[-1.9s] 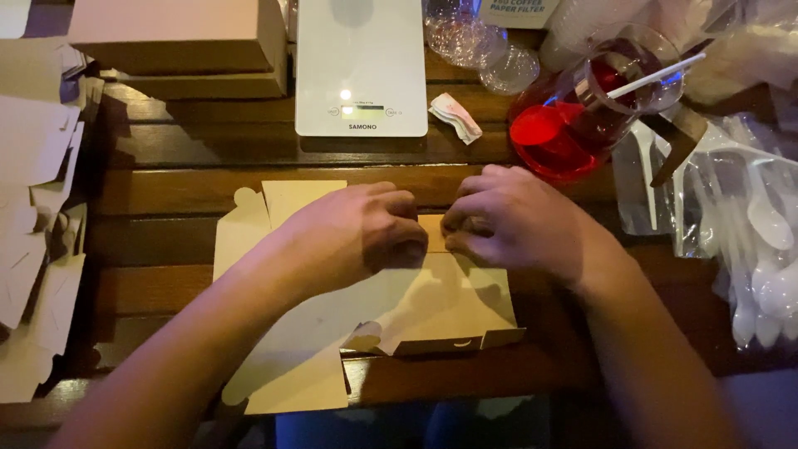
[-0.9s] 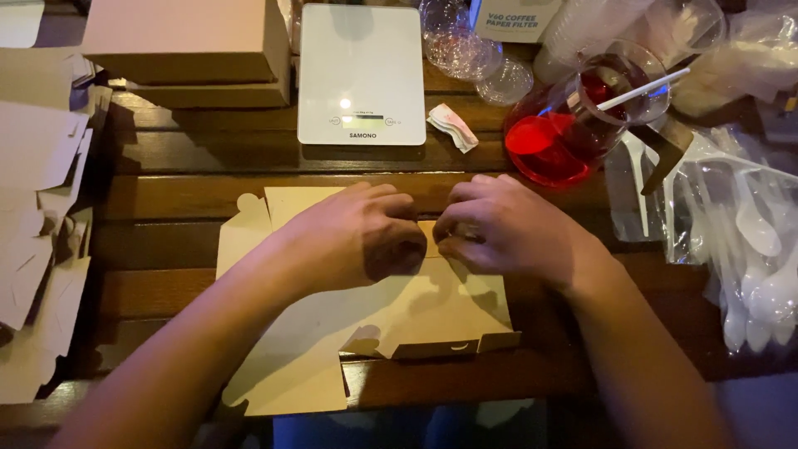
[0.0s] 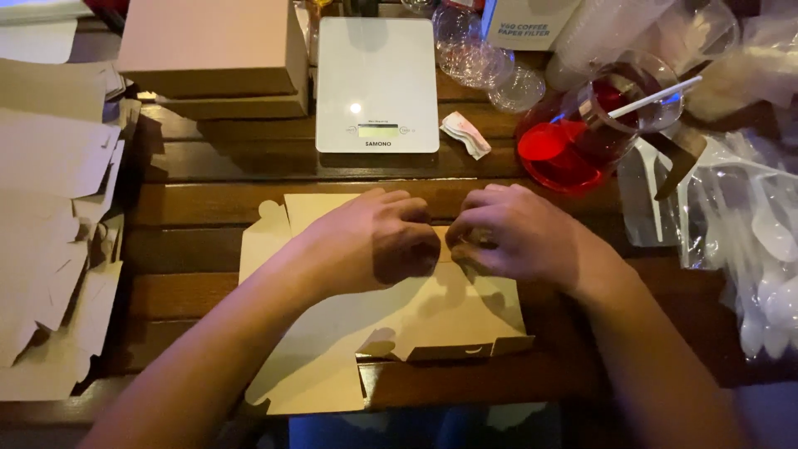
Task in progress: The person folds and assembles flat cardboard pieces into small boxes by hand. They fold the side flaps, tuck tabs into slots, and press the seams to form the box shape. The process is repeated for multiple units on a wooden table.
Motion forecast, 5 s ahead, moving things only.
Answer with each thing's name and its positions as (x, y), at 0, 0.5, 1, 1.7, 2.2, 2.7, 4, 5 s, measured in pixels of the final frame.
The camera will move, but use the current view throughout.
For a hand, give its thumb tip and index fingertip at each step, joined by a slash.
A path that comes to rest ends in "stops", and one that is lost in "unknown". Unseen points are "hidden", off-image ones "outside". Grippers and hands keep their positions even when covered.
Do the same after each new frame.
left hand: (441, 268)/(423, 251) (411, 252)/(397, 242) (387, 259)/(378, 235) (384, 262)/(375, 228) (379, 251)/(374, 236) (379, 252)/(372, 233) (379, 253)/(372, 231) (380, 246)/(381, 267)
right hand: (458, 253)/(463, 241) (443, 256)/(448, 244) (436, 253)/(444, 247) (414, 254)/(416, 243) (456, 252)/(460, 237) (434, 256)/(433, 246) (422, 255)/(419, 245) (464, 252)/(468, 237)

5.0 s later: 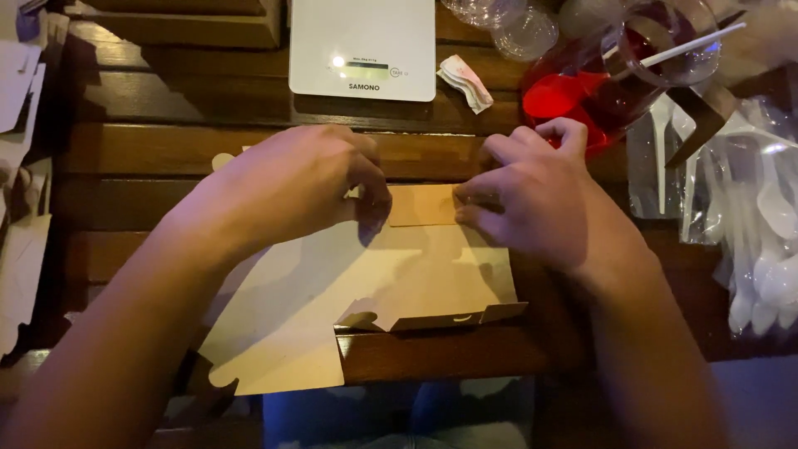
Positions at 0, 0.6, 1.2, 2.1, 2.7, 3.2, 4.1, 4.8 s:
flat die-cut cardboard box blank: (359, 267) (358, 269) (351, 267) (349, 269) (344, 271) stops
left hand: (364, 210)/(365, 234) (352, 201)/(356, 210) (342, 210)/(337, 144) (337, 221)/(368, 168) (325, 198)/(323, 160) (321, 212)/(317, 165) stops
right hand: (457, 220)/(462, 203) (416, 218)/(401, 209) (401, 218)/(389, 196) (410, 214)/(393, 200) (374, 220)/(366, 212) (356, 221)/(358, 212) (353, 232)/(360, 214) (339, 232)/(330, 213)

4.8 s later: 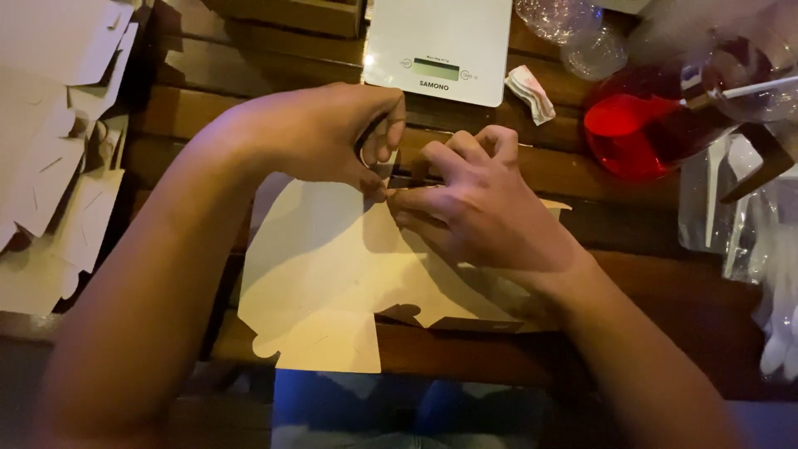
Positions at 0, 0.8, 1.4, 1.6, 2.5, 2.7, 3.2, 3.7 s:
left hand: (377, 200)/(383, 152) (372, 202)/(380, 153) (375, 202)/(382, 154) (373, 200)/(381, 151) (374, 197)/(381, 156) (369, 186)/(386, 156) stops
right hand: (395, 222)/(387, 202) (395, 220)/(396, 211) (402, 222)/(408, 207) (407, 218)/(431, 206) (413, 219)/(430, 208) (403, 218)/(409, 206) (406, 220)/(402, 209) (404, 219)/(401, 212)

